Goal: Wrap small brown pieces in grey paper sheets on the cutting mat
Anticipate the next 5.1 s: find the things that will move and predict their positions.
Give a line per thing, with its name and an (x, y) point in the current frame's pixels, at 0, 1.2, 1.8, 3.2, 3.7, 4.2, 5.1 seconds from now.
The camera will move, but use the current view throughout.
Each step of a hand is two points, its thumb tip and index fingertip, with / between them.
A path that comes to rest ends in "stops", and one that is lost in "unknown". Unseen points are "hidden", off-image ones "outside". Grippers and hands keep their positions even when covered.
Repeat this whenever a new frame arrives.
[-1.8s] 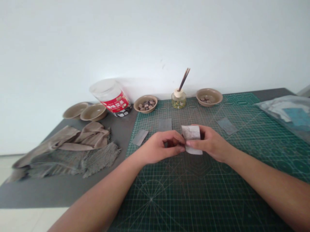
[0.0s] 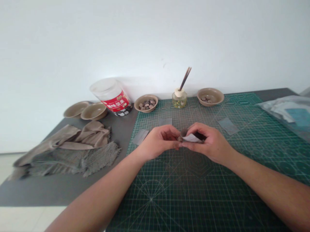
grey sandpaper sheet: (192, 138) (191, 140) (190, 138) (190, 138) (190, 140) (189, 139) (198, 132)
right hand: (183, 145)/(187, 139) (186, 145)/(183, 140) (186, 145)/(183, 146) (186, 145)/(183, 145) (186, 145)/(181, 145) (186, 146)/(183, 147) (193, 135)/(187, 131)

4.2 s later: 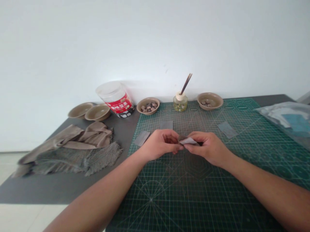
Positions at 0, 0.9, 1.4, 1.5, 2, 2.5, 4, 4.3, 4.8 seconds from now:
grey sandpaper sheet: (189, 141) (197, 134) (196, 138) (195, 137) (194, 140) (194, 143) (193, 142) stops
left hand: (185, 151)/(182, 144) (184, 145)/(180, 139) (183, 143)/(180, 139) (183, 144)/(180, 137) (185, 149)/(183, 142) (185, 151)/(184, 144) stops
right hand: (186, 147)/(183, 148) (193, 137)/(188, 133) (188, 142)/(189, 135) (188, 141)/(188, 129) (186, 144)/(183, 143) (186, 146)/(182, 146) (187, 146)/(183, 145) stops

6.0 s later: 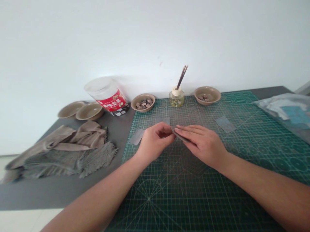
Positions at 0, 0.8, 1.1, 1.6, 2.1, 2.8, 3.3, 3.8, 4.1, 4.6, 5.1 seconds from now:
grey sandpaper sheet: (183, 137) (187, 130) (178, 137) (178, 137) (186, 130) (177, 138) (175, 137) (184, 132) (178, 135) (184, 132) (184, 133)
small brown piece: (175, 132) (174, 128) (173, 128) (171, 127) (170, 126) hidden hidden (172, 128) stops
left hand: (176, 135)/(174, 134) (176, 133)/(171, 133) (175, 133)/(170, 136) (175, 136)/(169, 138) (173, 130)/(169, 126) (175, 136)/(173, 133) (174, 135)/(170, 135) (175, 132)/(169, 133) (175, 133)/(169, 135) stops
right hand: (184, 139)/(173, 132) (187, 132)/(178, 124) (184, 139)/(171, 128) (185, 141)/(171, 129) (188, 132)/(178, 121) (184, 143)/(170, 130) (185, 140)/(170, 127) (186, 135)/(176, 123) (184, 139)/(172, 126) (186, 135)/(176, 123) (185, 137)/(175, 126)

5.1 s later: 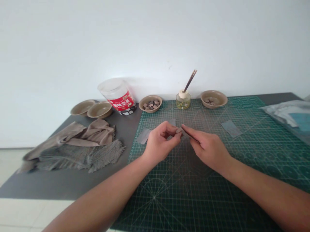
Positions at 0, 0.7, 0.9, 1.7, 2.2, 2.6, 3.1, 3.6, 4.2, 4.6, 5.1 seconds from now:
grey sandpaper sheet: (190, 135) (191, 134) (193, 134) (186, 155) (183, 154) (184, 153) (184, 154) (184, 153) (185, 153) (185, 152) (192, 137)
small brown piece: (179, 130) (181, 131) (178, 128) (185, 138) (185, 149) (188, 148) (185, 143) (184, 149) (184, 141) (174, 127) (170, 125)
left hand: (181, 135)/(176, 136) (183, 136)/(178, 136) (181, 133)/(175, 135) (188, 143)/(180, 140) (181, 150)/(184, 144) (183, 161)/(182, 146) (182, 161)/(181, 146) (183, 162)/(181, 146) (181, 146)/(185, 142) (173, 130)/(174, 130) (172, 128)/(170, 127)
right hand: (191, 139)/(182, 127) (192, 139)/(182, 126) (194, 137)/(184, 124) (188, 146)/(186, 140) (189, 152)/(189, 154) (190, 154)/(190, 157) (188, 152)/(188, 154) (187, 153)/(191, 157) (184, 147)/(188, 141) (185, 155)/(181, 136) (190, 142)/(192, 138)

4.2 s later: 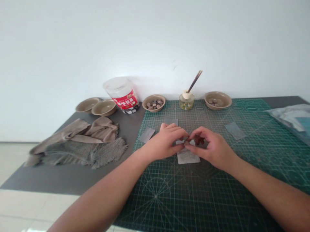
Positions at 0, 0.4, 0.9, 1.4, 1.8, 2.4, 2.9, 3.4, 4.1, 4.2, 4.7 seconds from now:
grey sandpaper sheet: (187, 153) (187, 152) (195, 138) (201, 134) (198, 136) (199, 138) (200, 139) (199, 142) stops
small brown piece: (187, 141) (178, 127) (174, 125) (179, 127) (186, 134) (187, 137) (188, 138) hidden hidden hidden (186, 139)
left hand: (184, 146)/(188, 142) (177, 130)/(178, 130) (176, 128)/(173, 127) (181, 130)/(179, 130) (188, 139)/(181, 138) (190, 145)/(187, 138) (191, 146)/(189, 140) (188, 147)/(191, 141) (187, 147)/(190, 141) (189, 146)/(189, 141) (191, 146)/(189, 141)
right hand: (188, 147)/(191, 141) (188, 156)/(184, 136) (193, 143)/(196, 139) (197, 141)/(193, 137) (192, 143)/(194, 137) (193, 144)/(190, 139) (193, 143)/(187, 140) (192, 146)/(185, 141) (192, 148)/(185, 145) (192, 147)/(185, 142) (194, 145)/(185, 140)

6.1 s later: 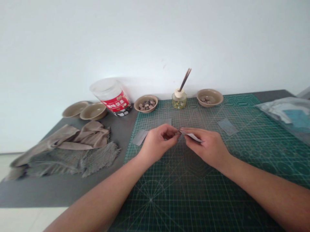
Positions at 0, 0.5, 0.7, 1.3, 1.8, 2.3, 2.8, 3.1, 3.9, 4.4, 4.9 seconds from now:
grey sandpaper sheet: (193, 137) (191, 140) (192, 134) (196, 130) (187, 140) (187, 142) (187, 143) (191, 138) (187, 143) (182, 143) (180, 143)
small brown piece: (178, 133) (178, 134) (178, 133) (177, 133) hidden hidden hidden (178, 133) (171, 127) (176, 133) (183, 143)
left hand: (179, 136)/(178, 135) (178, 138)/(177, 136) (178, 137)/(177, 135) (179, 136)/(178, 129) (175, 138)/(176, 139) (177, 139)/(176, 143) (177, 138)/(175, 142) (177, 137)/(177, 140) (173, 132)/(171, 131) (181, 138)/(176, 134) (180, 152)/(181, 142)
right hand: (187, 139)/(179, 132) (186, 140)/(178, 132) (186, 137)/(180, 135) (189, 133)/(190, 138) (185, 142)/(178, 133) (186, 142)/(179, 134) (186, 143)/(178, 134) (187, 140)/(179, 132) (183, 147)/(179, 144) (182, 143)/(177, 128) (184, 148)/(185, 149)

